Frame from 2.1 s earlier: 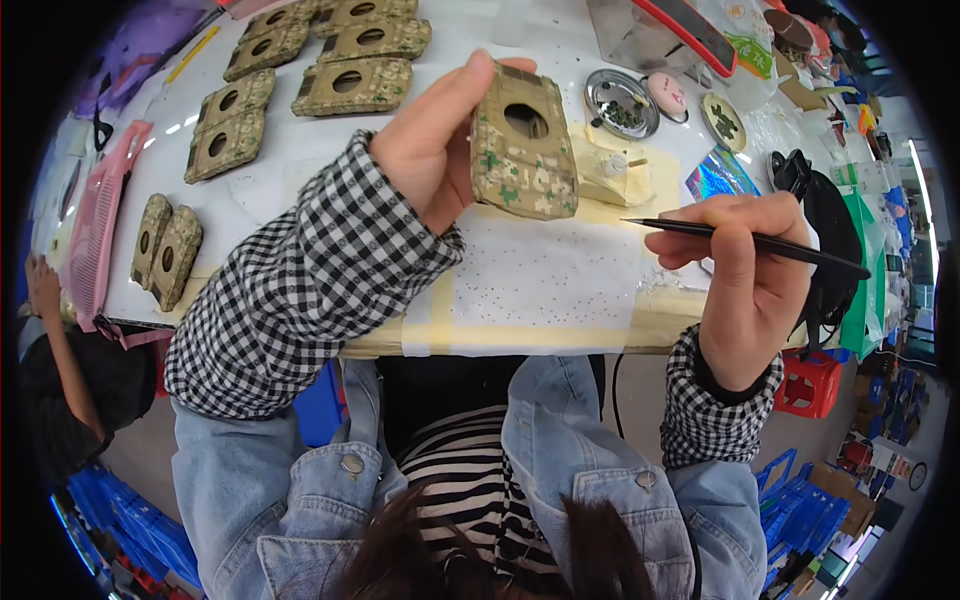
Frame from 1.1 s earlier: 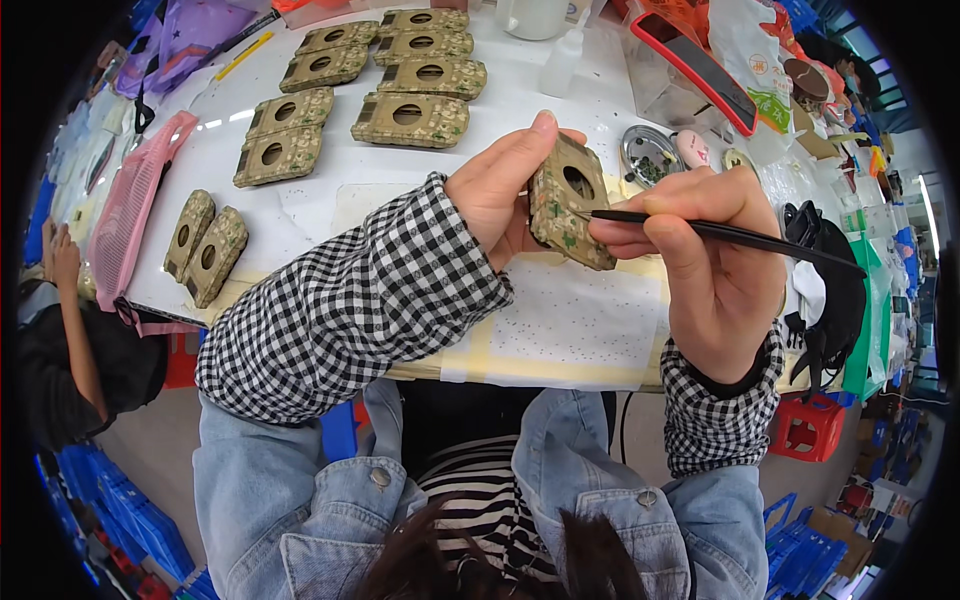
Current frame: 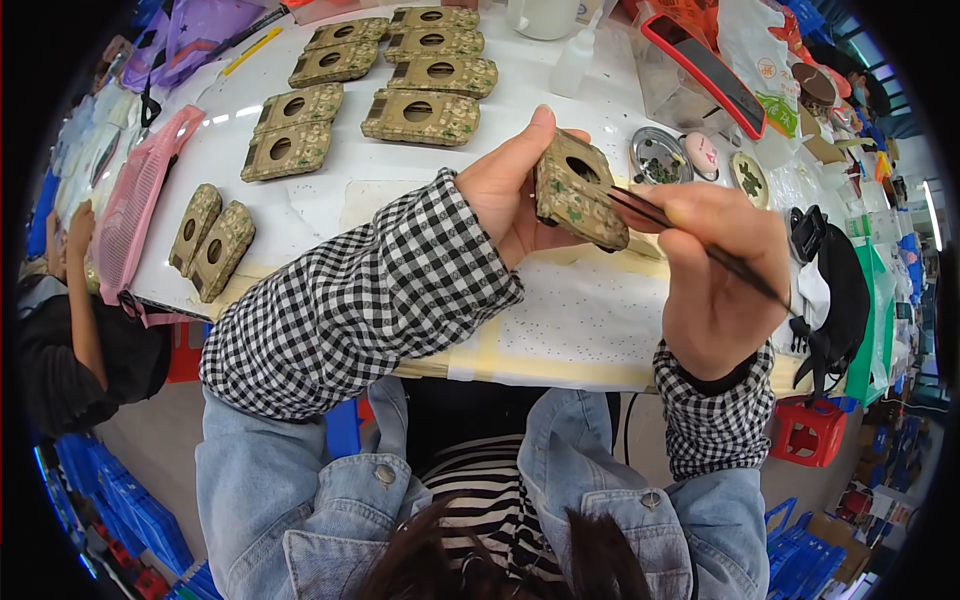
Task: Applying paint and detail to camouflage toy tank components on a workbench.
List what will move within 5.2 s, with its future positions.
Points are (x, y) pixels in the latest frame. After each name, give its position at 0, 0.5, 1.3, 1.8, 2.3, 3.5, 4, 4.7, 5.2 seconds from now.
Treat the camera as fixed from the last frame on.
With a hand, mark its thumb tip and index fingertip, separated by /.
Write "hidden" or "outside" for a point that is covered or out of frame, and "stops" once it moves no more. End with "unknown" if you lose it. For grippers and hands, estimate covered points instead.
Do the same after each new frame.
black tweezers: (705, 249) (681, 310) (679, 307) (677, 308) (676, 308) (771, 299) (713, 263) (708, 259) (721, 271)
right hand: (637, 242)/(666, 209) (600, 270)/(634, 228) (599, 271)/(632, 229) (597, 273)/(630, 233) (601, 273)/(633, 232) (743, 299)/(754, 252) (685, 227)/(699, 211) (679, 224)/(689, 216) (669, 220)/(676, 205)

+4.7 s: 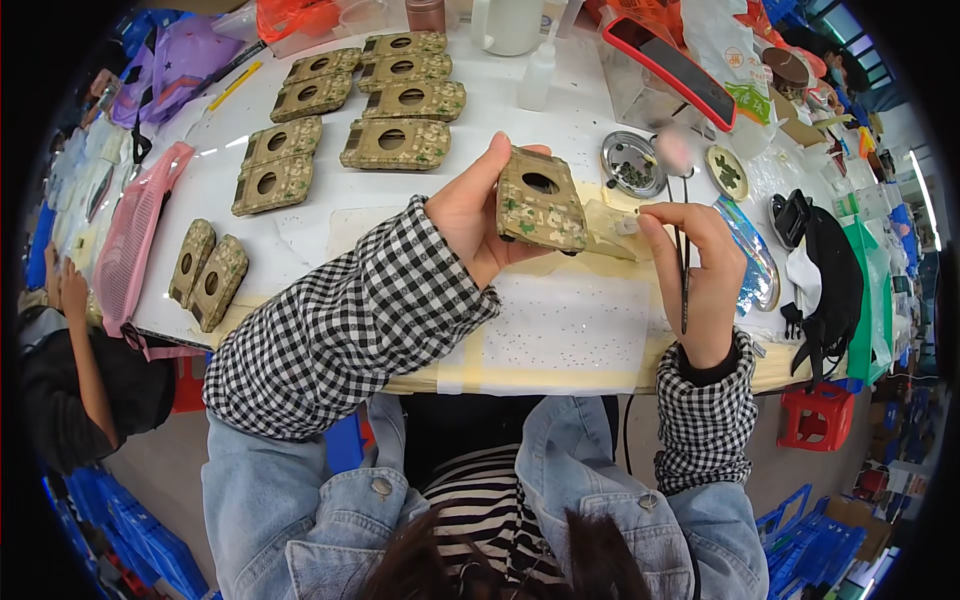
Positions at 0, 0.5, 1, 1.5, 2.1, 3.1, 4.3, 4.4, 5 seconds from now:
black tweezers: (682, 255) (686, 266) (677, 255) (698, 251) (702, 282) (664, 320) (662, 317) (663, 317) (723, 291)
small wooden applicator stick: (638, 216) (618, 215) (606, 218) (633, 217) (638, 230) stops
right hand: (650, 224)/(659, 215) (629, 221)/(635, 206) (620, 215)/(620, 205) (655, 209)/(646, 205) (676, 231)/(685, 188) (633, 325)/(629, 323) (633, 321)/(628, 319) (633, 320)/(629, 319) (697, 300)/(688, 269)

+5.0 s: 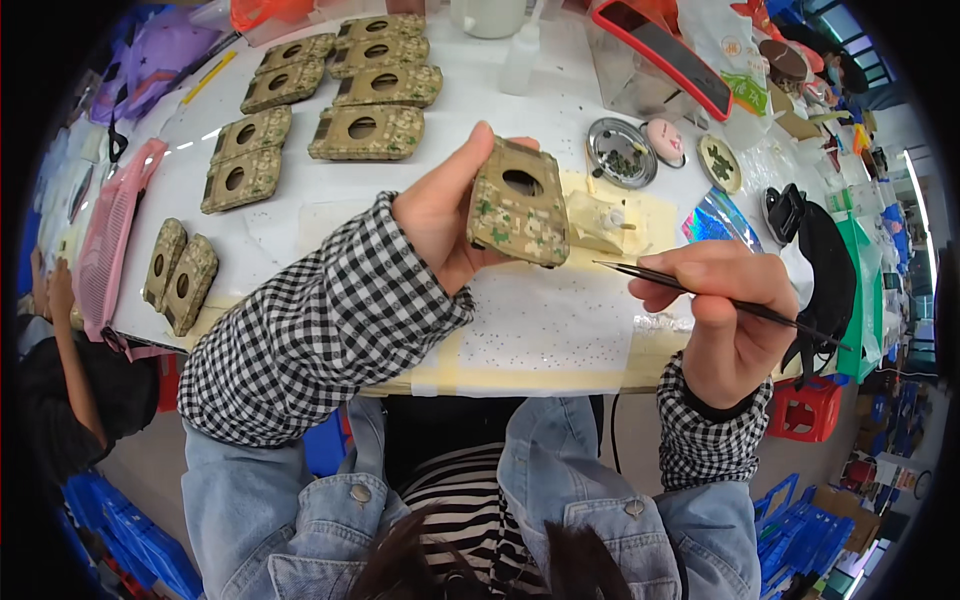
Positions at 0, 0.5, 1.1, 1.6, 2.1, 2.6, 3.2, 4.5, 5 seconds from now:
black tweezers: (723, 300) (682, 290) (663, 306) (666, 304) stops
right hand: (694, 309)/(685, 273) (588, 297)/(608, 245) (575, 299)/(590, 256) (576, 300)/(597, 254) stops

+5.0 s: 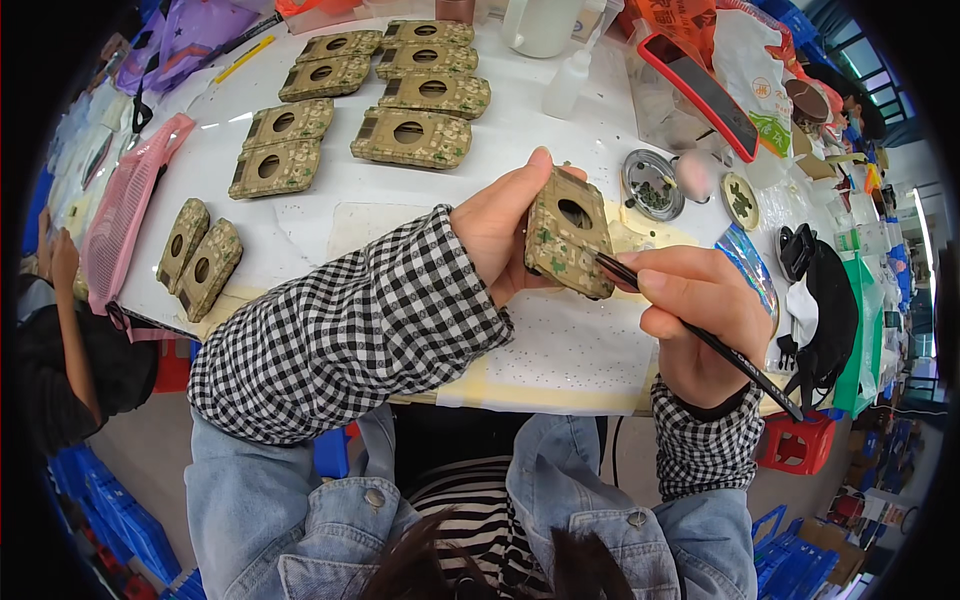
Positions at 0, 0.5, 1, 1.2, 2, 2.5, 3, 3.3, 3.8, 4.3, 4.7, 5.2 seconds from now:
camouflage toy tank hull: (569, 231) (565, 227) (556, 218) (553, 218) (562, 230) (563, 232) (563, 231) (563, 229) (556, 210) (572, 210) stops
black tweezers: (699, 331) (754, 324) (742, 321) (706, 307) (719, 299) (709, 295) (713, 295) (745, 304) (702, 303) (652, 386) (647, 384) (646, 380)
small wooden applicator stick: hidden (657, 259) (657, 259) (657, 259) (658, 252) (644, 252) (649, 252) (688, 253) (659, 258) stops
left hand: (537, 147)/(590, 181) (532, 149)/(583, 181) (524, 147)/(572, 179) (517, 151)/(568, 178) (534, 155)/(583, 189) (535, 154)/(589, 189) (535, 154)/(590, 190) (535, 152)/(583, 185) (521, 140)/(568, 168) (524, 142)/(576, 176) (524, 140)/(576, 174) unknown
right hand: (615, 326)/(643, 280) (739, 370)/(735, 287) (713, 278)/(719, 266) (676, 269)/(690, 249) (669, 248)/(678, 238) (669, 246)/(664, 237) (678, 246)/(669, 235) (716, 246)/(711, 239) (676, 253)/(693, 233) (609, 397)/(614, 365) (602, 392)/(605, 376) (599, 389)/(602, 373)

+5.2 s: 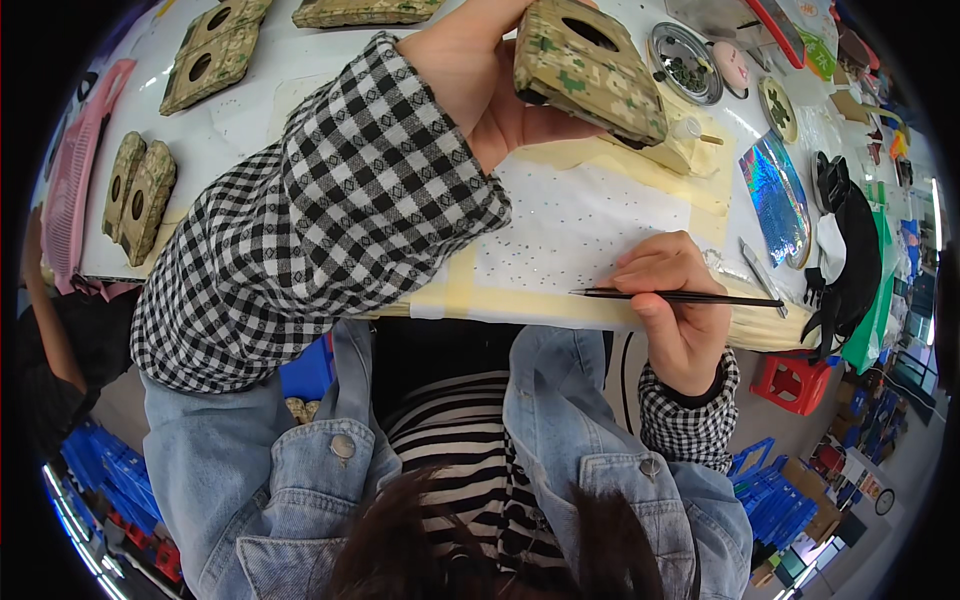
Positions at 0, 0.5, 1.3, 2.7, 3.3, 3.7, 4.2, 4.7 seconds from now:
camouflage toy tank hull: (587, 68) (589, 69) (590, 68) (593, 70) (582, 71) (571, 83) stops
black tweezers: (679, 295) (682, 296) (680, 295) (683, 293) (761, 282) (845, 188) (826, 173) (820, 176)
right hand: (621, 302)/(624, 280) (627, 301)/(627, 283) (622, 301)/(623, 282) (628, 297)/(624, 281) (736, 279)/(711, 257) (810, 164)/(766, 131) (752, 140)/(732, 106) (733, 140)/(726, 111)

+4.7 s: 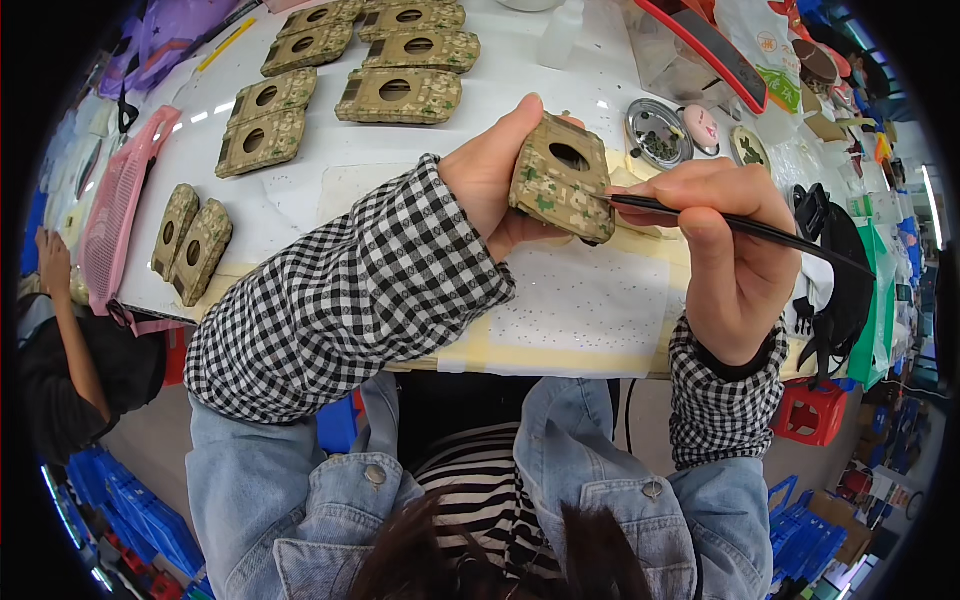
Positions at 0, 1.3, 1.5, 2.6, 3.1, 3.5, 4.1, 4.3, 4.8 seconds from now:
right hand: (669, 214)/(664, 191) (677, 216)/(668, 194) (674, 216)/(668, 193) (697, 215)/(671, 199) (690, 218)/(672, 194) (687, 217)/(670, 194) (701, 212)/(675, 191) (717, 204)/(676, 189) (713, 201)/(671, 193)

